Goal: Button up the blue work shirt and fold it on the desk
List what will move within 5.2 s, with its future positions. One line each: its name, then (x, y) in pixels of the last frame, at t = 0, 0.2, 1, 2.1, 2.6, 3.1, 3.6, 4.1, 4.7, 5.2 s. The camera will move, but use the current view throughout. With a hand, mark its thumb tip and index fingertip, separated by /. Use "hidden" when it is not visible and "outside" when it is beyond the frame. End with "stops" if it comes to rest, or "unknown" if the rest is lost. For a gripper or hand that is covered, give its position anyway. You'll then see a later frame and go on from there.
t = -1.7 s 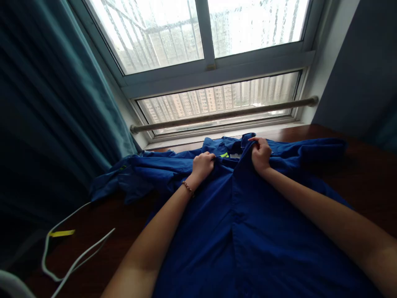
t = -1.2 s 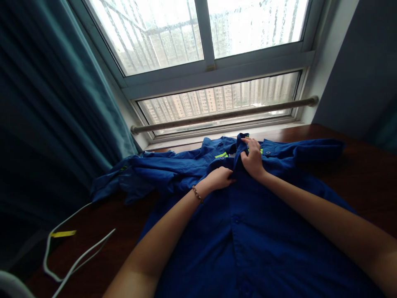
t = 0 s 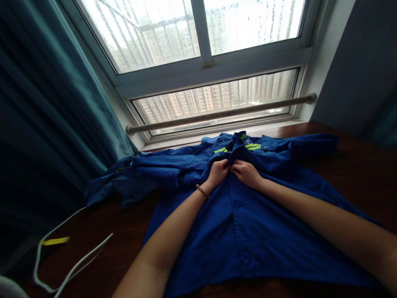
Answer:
left hand: (230, 167)/(229, 170) (230, 166)/(231, 169) (237, 170)/(234, 169) (232, 178)/(232, 176) (239, 186)/(236, 190) (239, 186)/(236, 190) (239, 184)/(236, 190) (244, 185)/(240, 186) (243, 199)/(239, 200) (243, 197)/(239, 198)
right hand: (232, 170)/(231, 172) (233, 169)/(233, 172) (236, 170)/(237, 169) (244, 191)/(242, 192) (242, 194)/(241, 192) (241, 191)/(242, 191) (241, 188)/(244, 190) (244, 185)/(243, 184) (243, 201)/(243, 201) (241, 199)/(240, 199)

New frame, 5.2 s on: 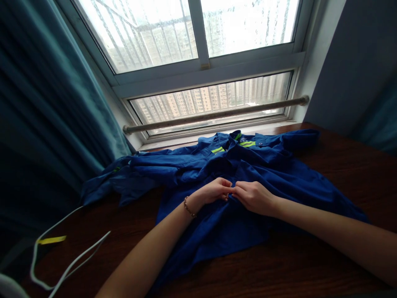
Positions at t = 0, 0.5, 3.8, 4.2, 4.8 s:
blue work shirt with reflective stripes: (234, 187) (234, 187) (120, 127) (126, 137) (136, 154)
left hand: (238, 193)/(234, 194) (235, 183)/(232, 192) (149, 154)/(143, 147) unknown
right hand: (236, 195)/(236, 195) (237, 189)/(238, 191) (239, 181)/(233, 174) (239, 191)/(232, 188) unknown

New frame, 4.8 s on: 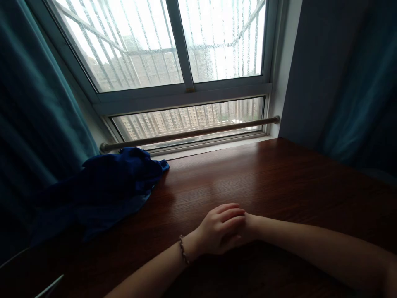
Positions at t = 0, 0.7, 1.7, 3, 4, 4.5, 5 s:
left hand: (238, 236)/(246, 214) (233, 222)/(235, 209) unknown

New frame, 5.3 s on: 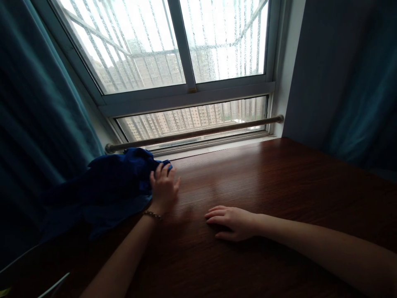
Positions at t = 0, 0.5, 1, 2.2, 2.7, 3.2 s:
blue work shirt with reflective stripes: (118, 177) (119, 183) (136, 186) (218, 189) (241, 177) (247, 196)
left hand: (181, 177)/(177, 168) (145, 181)/(146, 170) (183, 189)/(187, 181) (218, 224)/(225, 219) (183, 176)/(188, 175) (210, 195)/(195, 178)

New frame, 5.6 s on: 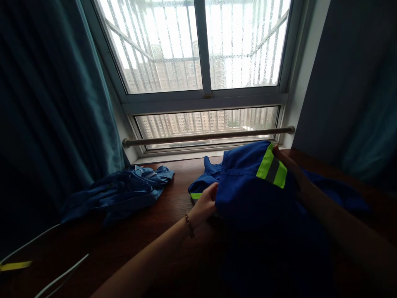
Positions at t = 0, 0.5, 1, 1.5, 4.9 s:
blue work shirt with reflective stripes: (261, 199) (266, 212) (275, 205) (254, 196) (245, 218)

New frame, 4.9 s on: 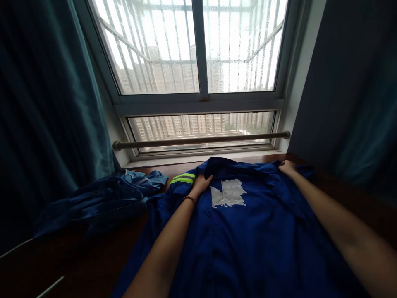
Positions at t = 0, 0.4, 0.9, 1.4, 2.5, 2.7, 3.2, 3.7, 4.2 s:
blue work shirt with reflective stripes: (242, 228) (230, 232) (229, 234) (230, 235) (228, 230) (224, 232) stops
left hand: (212, 176)/(207, 170) (206, 169)/(207, 166) (212, 180)/(210, 179) (206, 174)/(206, 166) (212, 180)/(212, 173) (205, 171)/(207, 169) (210, 181)/(212, 180) (211, 183)/(213, 180) (214, 190)/(211, 188)

